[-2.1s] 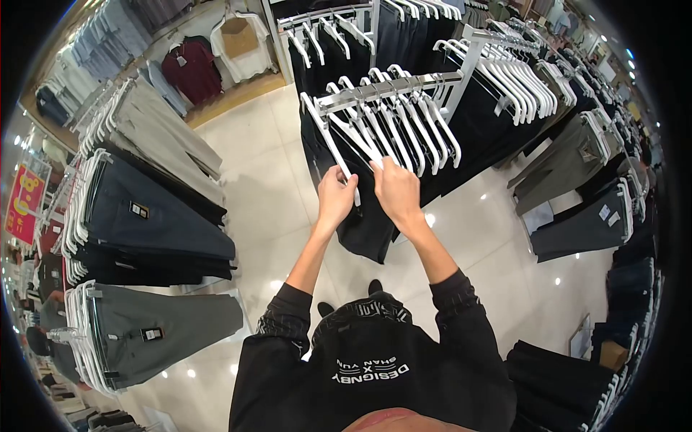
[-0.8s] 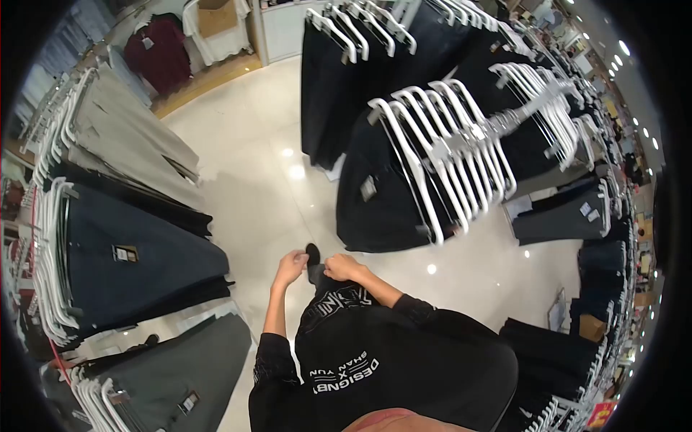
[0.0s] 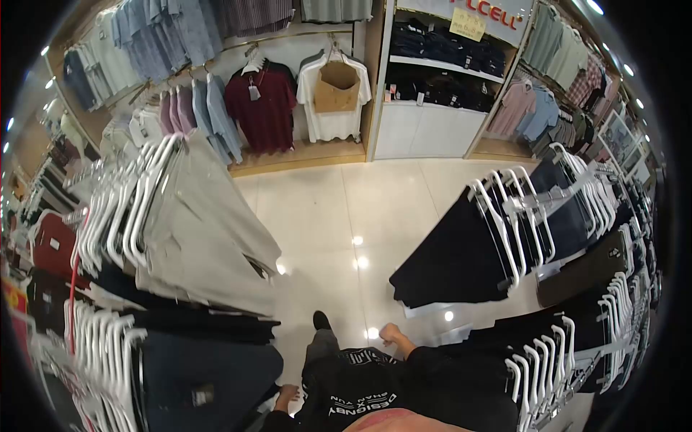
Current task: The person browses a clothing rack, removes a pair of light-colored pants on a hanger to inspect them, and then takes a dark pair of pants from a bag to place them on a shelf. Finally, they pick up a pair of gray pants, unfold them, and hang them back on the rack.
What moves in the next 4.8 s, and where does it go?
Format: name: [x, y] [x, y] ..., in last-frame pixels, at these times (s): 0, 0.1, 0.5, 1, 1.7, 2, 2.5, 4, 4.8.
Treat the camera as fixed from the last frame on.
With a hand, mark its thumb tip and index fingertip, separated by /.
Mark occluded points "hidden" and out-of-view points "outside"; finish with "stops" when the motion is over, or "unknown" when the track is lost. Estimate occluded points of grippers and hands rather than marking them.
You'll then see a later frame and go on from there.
folded dark blue jeans: hidden hidden hidden [338, 91] [332, 91] [332, 94] [333, 101] [335, 90] [337, 51]
brown paper bag: [336, 87] [336, 87] [336, 87] [336, 87] [336, 87] [339, 91] [340, 98] [343, 95] [323, 98]
left hand: [297, 386]/[299, 389] [287, 357]/[289, 360] [291, 248]/[291, 251] [286, 235]/[282, 236] [310, 117]/[307, 120] [326, 84]/[320, 86] [327, 89]/[320, 92] [324, 85]/[320, 84] [323, 79]/[313, 82]
right hand: [381, 334]/[382, 340] [385, 327]/[387, 332] [376, 303]/[380, 307] [373, 193]/[375, 195] [340, 93]/[336, 81] [338, 92]/[336, 89] [338, 95]/[336, 92] [334, 85]/[336, 83] [343, 39]/[345, 40]

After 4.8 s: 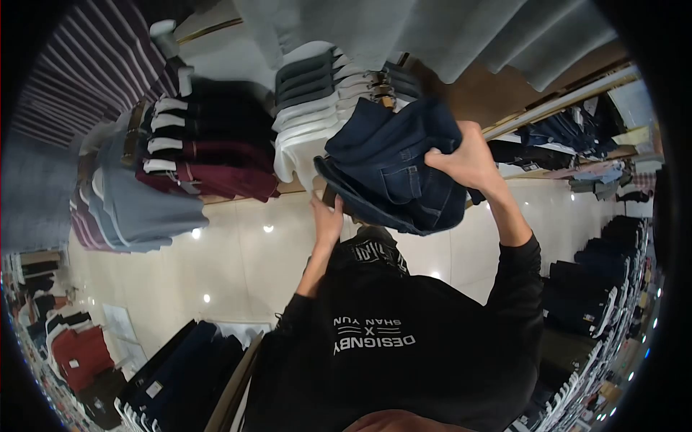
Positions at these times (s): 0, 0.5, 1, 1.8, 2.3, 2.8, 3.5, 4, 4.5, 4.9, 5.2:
folded dark blue jeans: [395, 167] [455, 205] [492, 259] [527, 257] [565, 229] [587, 162] [530, 66] [571, 99] stops
brown paper bag: [333, 194] [358, 177] stops
left hand: [338, 198]/[313, 189] [400, 225]/[423, 219] [501, 239]/[505, 235] [543, 244]/[539, 243] [555, 217]/[551, 222] [602, 205]/[602, 184] [595, 131]/[581, 104] [529, 212]/[523, 204] [500, 252]/[488, 241] [421, 320]/[402, 316] [399, 323]/[381, 317]
right hand: [433, 153]/[437, 141] [522, 212]/[528, 189] [502, 329]/[528, 282] [564, 288]/[553, 263] [585, 246]/[585, 233] [610, 156]/[605, 141] [559, 52]/[555, 49] [597, 146]/[598, 138] [516, 231]/[513, 224] [447, 254]/[440, 241] [370, 198]/[364, 174]

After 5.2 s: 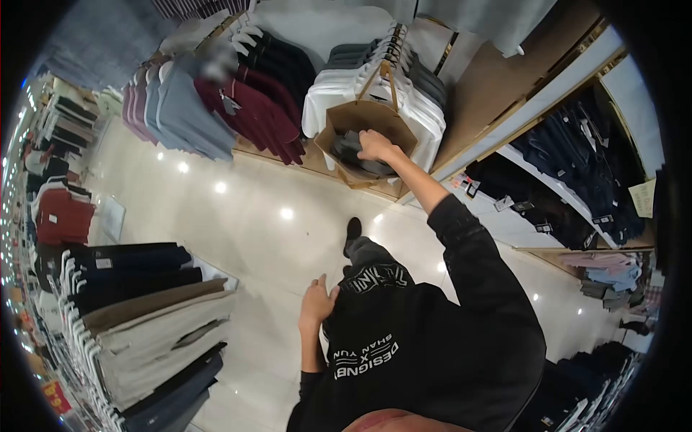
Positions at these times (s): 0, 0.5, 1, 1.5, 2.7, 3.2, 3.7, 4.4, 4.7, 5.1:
gray pants with yellow tag: [355, 150] [370, 155] [350, 150] [379, 122] [275, 408] outside outside outside outside outside
brown paper bag: [364, 141] [364, 141] [363, 149] [342, 135] [364, 158] stops
left hand: [336, 288]/[322, 275] [282, 265]/[267, 262] [322, 135]/[306, 139] [323, 123]/[315, 124] [265, 404]/[276, 409] outside outside outside outside outside
right hand: [359, 157]/[364, 138] [352, 159]/[356, 137] [347, 157]/[354, 147] [382, 140]/[415, 127] [214, 420]/outside outside outside outside outside outside

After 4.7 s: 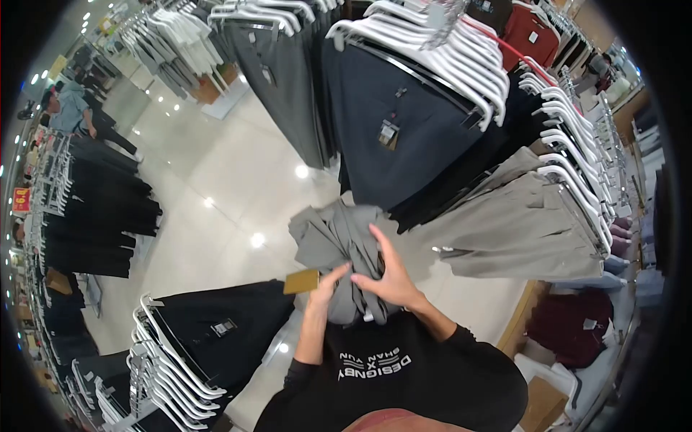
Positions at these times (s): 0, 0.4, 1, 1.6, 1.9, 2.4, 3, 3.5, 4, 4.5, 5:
gray pants with yellow tag: [342, 251] [235, 208] [235, 149] [261, 114] [226, 117] [196, 128] [172, 165] [179, 190] [180, 189] [158, 175] [152, 173]
left hand: [347, 265]/[340, 245] [251, 221]/[250, 209] [225, 160]/[234, 154] [232, 130]/[245, 126] [199, 125]/[215, 122] [187, 120]/[203, 130] [185, 164]/[186, 174] [204, 176]/[206, 192] [197, 171]/[191, 189] [137, 177]/[149, 182] [149, 170]/[156, 174]
right hand: [354, 279]/[372, 227] [247, 237]/[263, 197] [251, 156]/[259, 139] [246, 127]/[265, 118] [214, 125]/[232, 128] [189, 138]/[200, 145] [153, 182]/[168, 199] [157, 194]/[162, 207] [171, 200]/[177, 207] [159, 177]/[154, 188] [138, 169]/[146, 182]

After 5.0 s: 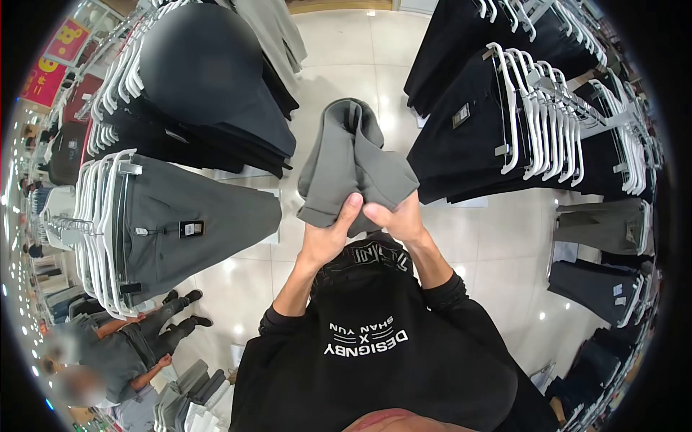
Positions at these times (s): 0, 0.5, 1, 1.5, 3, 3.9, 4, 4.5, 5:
gray pants with yellow tag: [351, 167] [372, 165] [361, 168] [312, 158] [239, 138] [251, 138] [251, 137] [242, 122] [239, 111]
left hand: [355, 198]/[352, 183] [283, 188]/[272, 178] [275, 206]/[264, 199] [244, 176]/[236, 171] [243, 158]/[238, 135] [247, 159]/[250, 131] [245, 164]/[249, 135] [229, 157]/[229, 146] [236, 130]/[233, 120]
right hand: [364, 206]/[371, 165] [441, 139]/[457, 112] [418, 154]/[434, 146] [385, 124]/[390, 113] [247, 137]/[240, 125] [256, 118]/[260, 125] [258, 107]/[261, 116] [239, 83]/[244, 88] [220, 91]/[223, 94]

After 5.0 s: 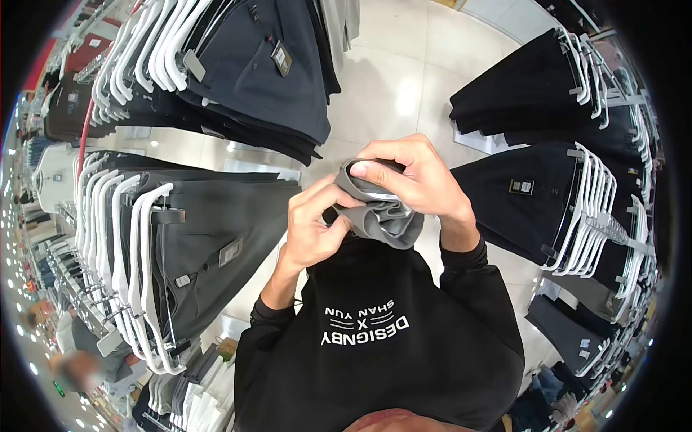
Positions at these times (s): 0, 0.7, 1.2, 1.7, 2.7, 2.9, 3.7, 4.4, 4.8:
gray pants with yellow tag: [376, 205] [356, 188] [352, 199] [347, 203] [303, 276] [280, 312] [240, 338] [256, 336] [266, 335]
dark gray pants on white hanger: [218, 248] [218, 248] [218, 248] [218, 248] [218, 248] [218, 248] [212, 290] [172, 334] [172, 334]
left hand: [354, 214]/[355, 204] [325, 175]/[317, 184] [338, 190]/[322, 156] [333, 186]/[319, 179] [291, 296]/[281, 291] [264, 323]/[259, 318] [229, 341]/[230, 338] [242, 357]/[238, 357] [271, 350]/[257, 347]
right hand: [358, 171]/[357, 171] [379, 218]/[383, 169] [367, 202]/[382, 199] [372, 200]/[382, 195] [303, 279]/[282, 258] [230, 344]/[203, 338] [184, 363]/[167, 349] [215, 396]/[190, 393] [286, 339]/[272, 327]

